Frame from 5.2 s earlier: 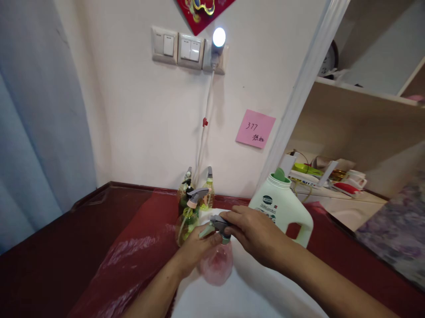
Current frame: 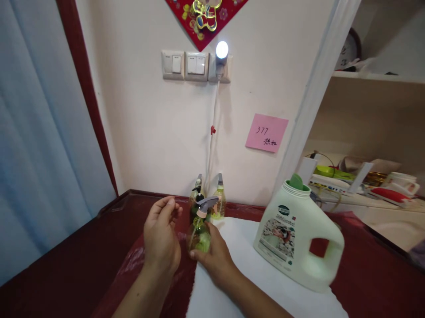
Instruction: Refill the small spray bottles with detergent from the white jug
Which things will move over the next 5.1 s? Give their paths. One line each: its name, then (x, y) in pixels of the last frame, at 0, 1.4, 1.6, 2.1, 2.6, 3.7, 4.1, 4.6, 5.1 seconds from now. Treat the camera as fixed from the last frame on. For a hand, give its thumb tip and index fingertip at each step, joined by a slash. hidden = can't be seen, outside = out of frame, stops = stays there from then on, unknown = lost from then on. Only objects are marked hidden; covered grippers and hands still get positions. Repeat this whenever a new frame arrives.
round yellow translucent bottle: (199, 238) (234, 254) (238, 251) (238, 249) (246, 246) (253, 277) (252, 278) stops
grey and peach spray head with tube: (206, 205) (210, 214) (207, 227) (205, 253) stops
white detergent jug: (299, 235) (299, 235) (299, 235) (299, 235) (299, 235) (296, 230) (322, 244) (368, 295) (348, 298)
left hand: (178, 199)/(172, 200) (205, 221)/(202, 214) (201, 229)/(198, 229) (203, 245)/(199, 253) (238, 257)/(235, 223) (245, 307)/(246, 251) (248, 310)/(248, 252) (254, 316)/(253, 258) (255, 317)/(254, 258)
right hand: (192, 254)/(204, 220) (226, 266)/(239, 237) (230, 260)/(245, 236) (230, 262)/(243, 233) (235, 266)/(240, 226) (318, 220)/(318, 214) (338, 230)/(342, 217) outside/(383, 274) outside/(362, 284)

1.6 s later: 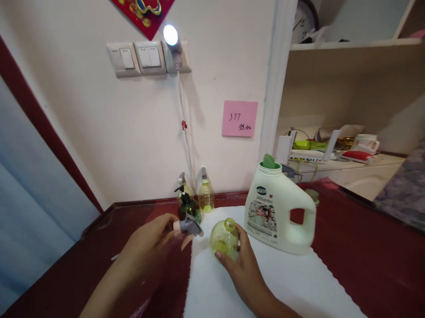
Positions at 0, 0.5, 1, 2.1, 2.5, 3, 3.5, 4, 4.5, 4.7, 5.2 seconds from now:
round yellow translucent bottle: (224, 240) (223, 239) (226, 236) (240, 261) (239, 262) stops
grey and peach spray head with tube: (189, 226) (196, 250) stops
white detergent jug: (279, 208) (279, 208) (279, 208) (276, 208) (294, 216) (330, 253) (315, 260) (317, 257) (319, 255) stops
left hand: (183, 230)/(181, 230) (193, 243)/(190, 252) (222, 247)/(218, 215) (237, 290)/(235, 238) (240, 291)/(236, 238) (245, 295)/(241, 243) stops
right hand: (220, 251)/(232, 224) (219, 252)/(230, 222) (221, 256)/(224, 217) (292, 195)/(293, 189) (304, 201)/(309, 189) (354, 270)/(340, 232) (336, 283)/(325, 245) (336, 279)/(316, 241) (332, 277)/(313, 241) stops

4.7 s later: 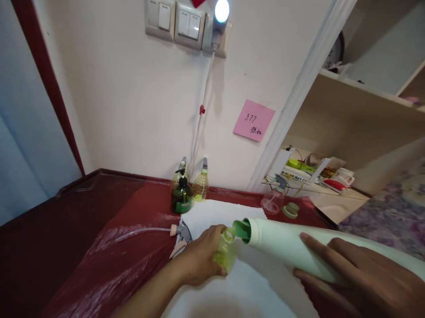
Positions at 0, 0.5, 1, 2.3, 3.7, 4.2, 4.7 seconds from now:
white detergent jug: (304, 253) (305, 251) (307, 250) (311, 248) (317, 246) (321, 246) (322, 245)
right hand: (311, 273)/(304, 241) (310, 272)/(303, 239) (311, 271)/(304, 241) (318, 270)/(308, 241) (317, 264)/(309, 239) stops

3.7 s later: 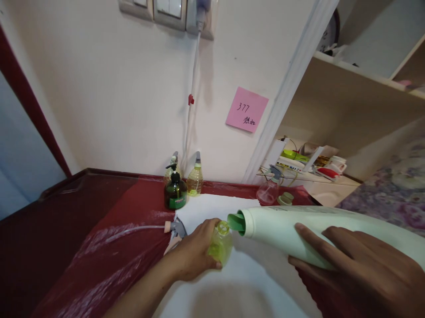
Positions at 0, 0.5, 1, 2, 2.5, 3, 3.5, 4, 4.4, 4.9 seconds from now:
white detergent jug: (309, 235) (313, 235) (314, 235) (314, 233) (315, 232) (316, 232) (316, 231) (317, 231) (317, 231) (284, 221)
right hand: (309, 254)/(301, 229) (311, 253)/(302, 230) (311, 255)/(303, 232) (311, 251)/(301, 229) (311, 250)/(300, 227) (312, 248)/(300, 228) (311, 249)/(300, 227) (313, 245)/(302, 228) (311, 249)/(301, 230) (294, 226)/(297, 207)

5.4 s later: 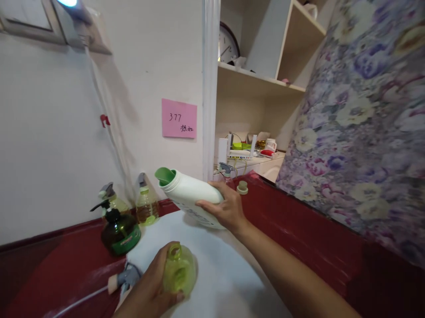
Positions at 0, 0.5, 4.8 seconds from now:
round yellow translucent bottle: (179, 271) (180, 269) (167, 293)
grey and peach spray head with tube: (126, 278) (126, 278) (98, 316)
white detergent jug: (196, 200) (209, 197) (192, 201)
left hand: (176, 295)/(174, 245) (179, 286)/(175, 243) unknown
right hand: (197, 202)/(207, 186) (209, 190)/(217, 181) (106, 314)/outside

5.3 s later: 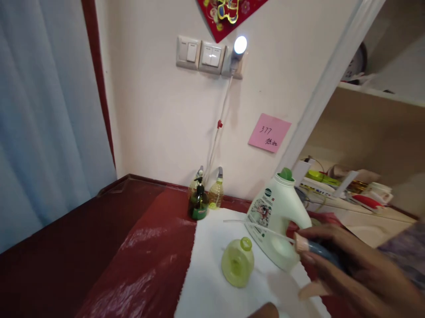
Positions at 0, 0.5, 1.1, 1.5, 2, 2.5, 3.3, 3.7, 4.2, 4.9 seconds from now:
round yellow translucent bottle: (238, 262) (238, 262) (242, 262) (242, 262) (242, 263) (243, 263) (246, 266) stops
grey and peach spray head with tube: (317, 253) (324, 251) (255, 226) (252, 229) (249, 235) (248, 239) (246, 236) (244, 236) hidden hidden
right hand: (305, 252)/(298, 236) (304, 245)/(298, 248) (257, 234)/(244, 220) (254, 237)/(245, 228) (253, 242)/(244, 234) (250, 236)/(243, 235) (253, 242)/(242, 231) (253, 243)/(241, 231) (252, 242)/(240, 229) (253, 242)/(243, 232)

